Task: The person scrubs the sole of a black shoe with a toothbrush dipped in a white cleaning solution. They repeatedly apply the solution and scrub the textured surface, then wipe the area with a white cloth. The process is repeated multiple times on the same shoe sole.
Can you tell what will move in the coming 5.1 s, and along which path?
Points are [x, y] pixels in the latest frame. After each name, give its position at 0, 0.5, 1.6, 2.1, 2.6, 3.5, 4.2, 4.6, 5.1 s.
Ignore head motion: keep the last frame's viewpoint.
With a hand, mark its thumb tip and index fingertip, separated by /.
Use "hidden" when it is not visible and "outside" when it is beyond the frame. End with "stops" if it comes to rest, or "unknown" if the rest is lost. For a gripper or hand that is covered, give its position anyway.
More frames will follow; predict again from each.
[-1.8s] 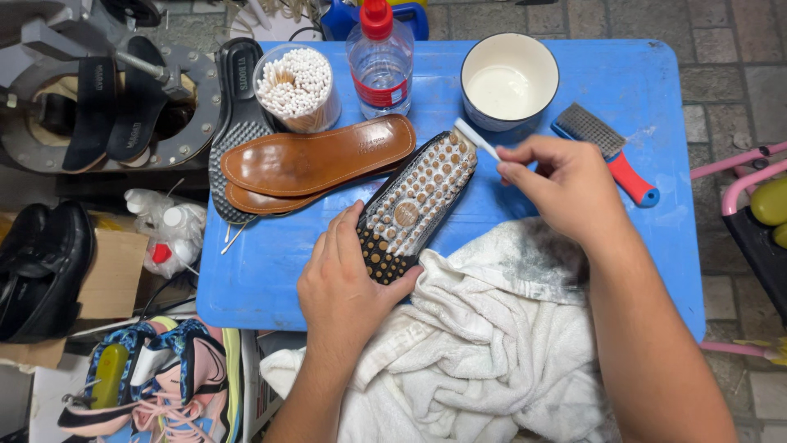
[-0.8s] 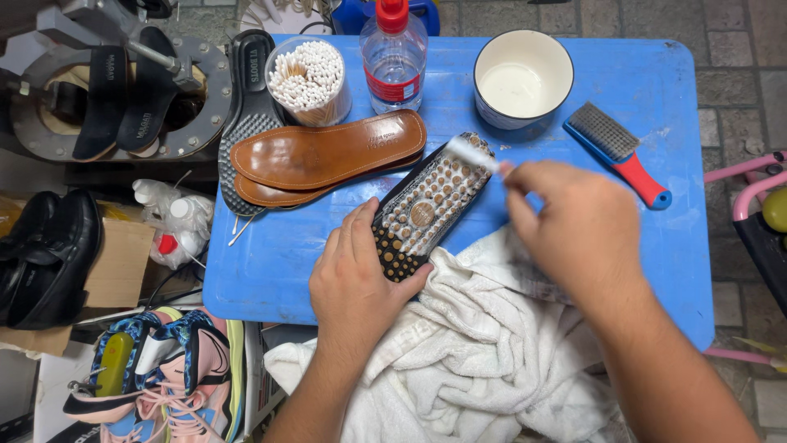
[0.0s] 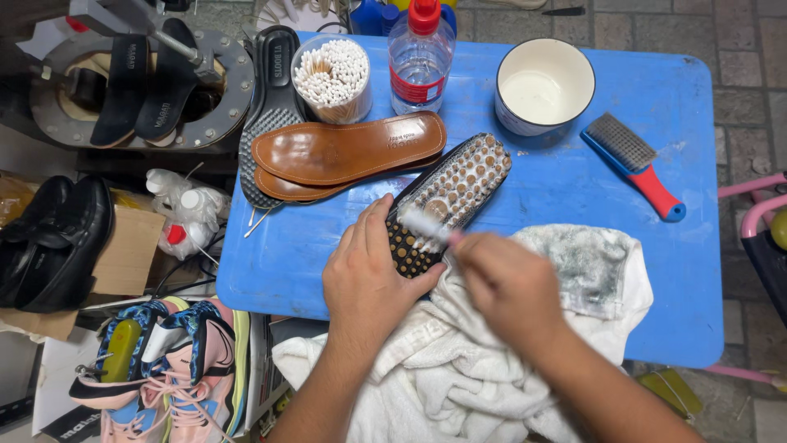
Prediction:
white toothbrush: [448, 235] [475, 204] [472, 201] [514, 191] [486, 230] [530, 197] [513, 209] [511, 187] [435, 239]
right hand: [463, 250]/[461, 244] [479, 237]/[476, 229] [491, 216]/[487, 206] [517, 221]/[515, 210] [496, 246]/[495, 244] [523, 216]/[526, 217] [519, 225]/[522, 221] [507, 209]/[509, 210] [460, 252]/[459, 244]

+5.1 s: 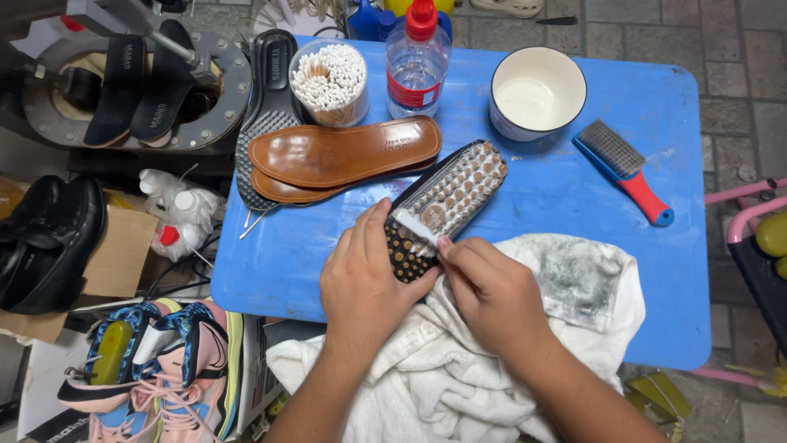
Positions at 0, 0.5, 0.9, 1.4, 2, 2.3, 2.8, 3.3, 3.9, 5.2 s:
white toothbrush: [434, 240] [502, 183] [465, 230] [511, 209] [529, 191] [506, 182] [591, 184] [657, 202] [629, 220] [629, 220]
black shoe with studded sole: [444, 207] [446, 204] [442, 208] [443, 205] [443, 208] [445, 208] [442, 209] [440, 206] [443, 215] [461, 191]
stained white towel: [467, 363] [467, 363] [467, 363] [467, 363] [467, 363] [467, 363] [467, 363] [467, 363] [490, 342] [472, 342]
left hand: [438, 271]/[384, 200] [439, 271]/[385, 197] [439, 273]/[383, 198] [439, 272]/[381, 198] [438, 274]/[382, 202] [439, 274]/[384, 201] [440, 272]/[383, 199] [445, 270]/[383, 201] [430, 278]/[386, 201] [416, 261]/[389, 193]
right hand: [458, 253]/[458, 245] [499, 212]/[502, 218] [472, 242]/[473, 240] [499, 239]/[498, 236] [520, 202]/[523, 192] [507, 197]/[508, 189] [588, 214]/[580, 195] [639, 246]/[657, 222] [570, 282]/[548, 258] [436, 271]/[402, 241]

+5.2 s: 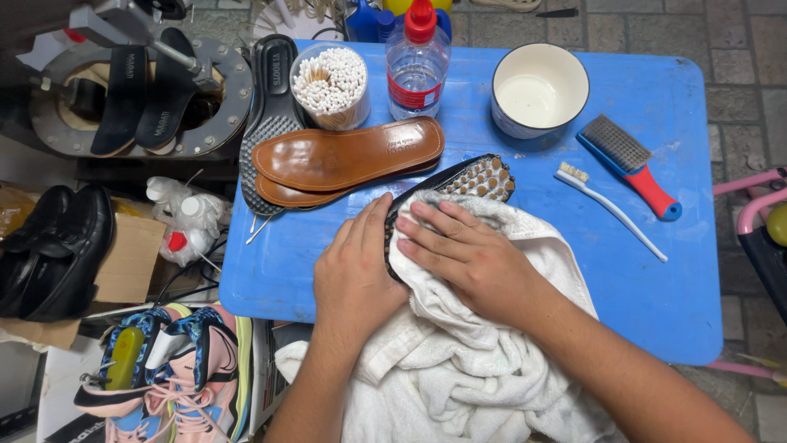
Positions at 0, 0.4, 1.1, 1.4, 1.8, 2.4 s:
black shoe with studded sole: [457, 188] [442, 208] [441, 205] [441, 212] stops
stained white towel: [473, 338] [473, 341] [472, 338] [489, 322] stops
left hand: [415, 259]/[386, 192] [427, 276]/[385, 193] [423, 280]/[385, 189] [423, 283]/[387, 191] stops
right hand: [435, 268]/[400, 240] [457, 283]/[441, 261] [443, 260]/[443, 243] [513, 195]/[516, 185] [478, 227]/[508, 204] [545, 198]/[554, 193]

